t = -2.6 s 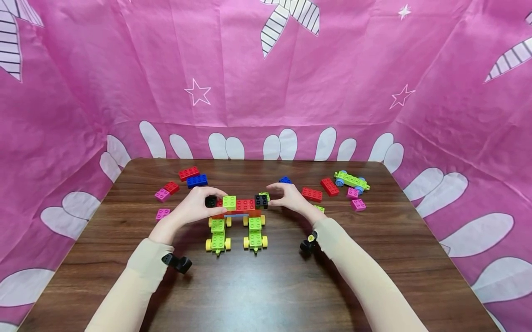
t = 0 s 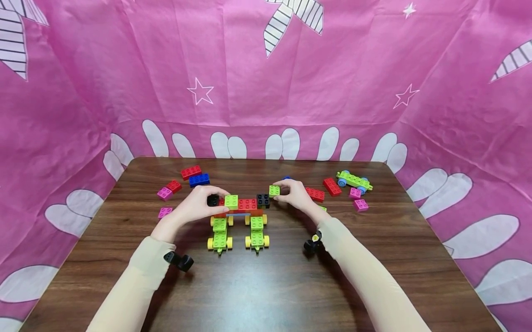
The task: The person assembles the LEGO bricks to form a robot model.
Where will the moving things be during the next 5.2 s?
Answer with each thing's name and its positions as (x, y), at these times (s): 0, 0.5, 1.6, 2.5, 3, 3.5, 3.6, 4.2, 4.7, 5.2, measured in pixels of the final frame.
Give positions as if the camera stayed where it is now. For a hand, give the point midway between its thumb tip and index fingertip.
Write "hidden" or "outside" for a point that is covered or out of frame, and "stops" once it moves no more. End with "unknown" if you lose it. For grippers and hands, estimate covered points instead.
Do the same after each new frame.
small lime green square brick: (274, 191) (277, 185) (251, 186) (245, 197) stops
left hand: (232, 204) (233, 205) (239, 201) (246, 199) (247, 201) stops
right hand: (278, 192) (280, 186) (253, 187) (248, 200) (247, 202) (248, 203) (248, 204) (251, 206) stops

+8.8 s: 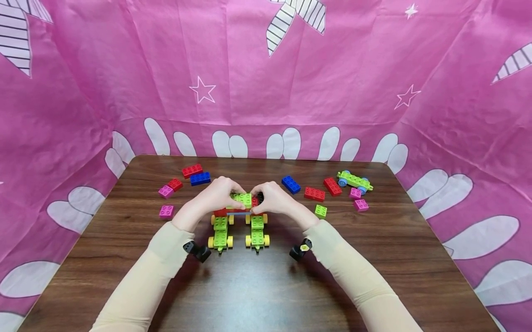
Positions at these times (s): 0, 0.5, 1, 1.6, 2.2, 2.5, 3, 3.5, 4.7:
small lime green square brick: (246, 199) (246, 199) (246, 199) (246, 199) (246, 199) (245, 200) (245, 199) (249, 200) (259, 199)
multicolored wheeled LEGO robot model: (239, 218) (239, 218) (239, 218) (239, 218) (239, 218) (239, 218) (239, 218) (242, 217) (252, 217)
left hand: (251, 203) (250, 203) (250, 202) (245, 197) (235, 201) (232, 202) (233, 203) (236, 203) (248, 203)
right hand: (254, 207) (254, 204) (258, 199) (262, 198) (265, 201) (266, 201) (266, 201) (269, 202) (281, 201)

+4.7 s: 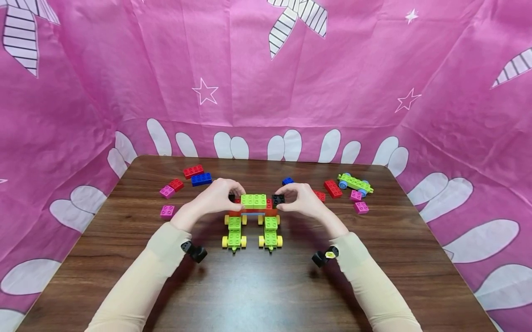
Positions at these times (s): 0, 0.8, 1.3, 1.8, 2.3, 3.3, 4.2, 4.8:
right hand: (282, 202) (291, 202) (293, 198) (301, 183) (302, 182) (296, 184) stops

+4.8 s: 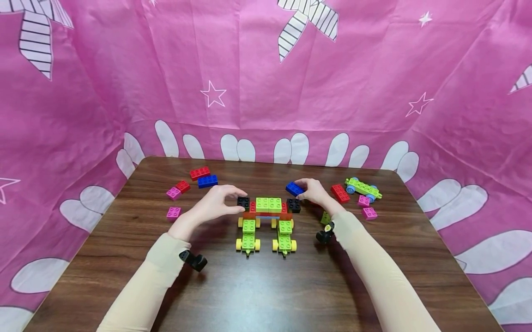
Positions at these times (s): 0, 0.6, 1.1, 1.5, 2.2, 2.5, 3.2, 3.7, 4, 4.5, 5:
blue rectangular brick: (295, 189) (294, 190) (295, 186) (291, 179) (279, 180) (273, 188) (270, 196) stops
right hand: (302, 190) (301, 191) (301, 186) (297, 180) (284, 182) (278, 189) (274, 197) (273, 198) (277, 198) (282, 199) (283, 199)

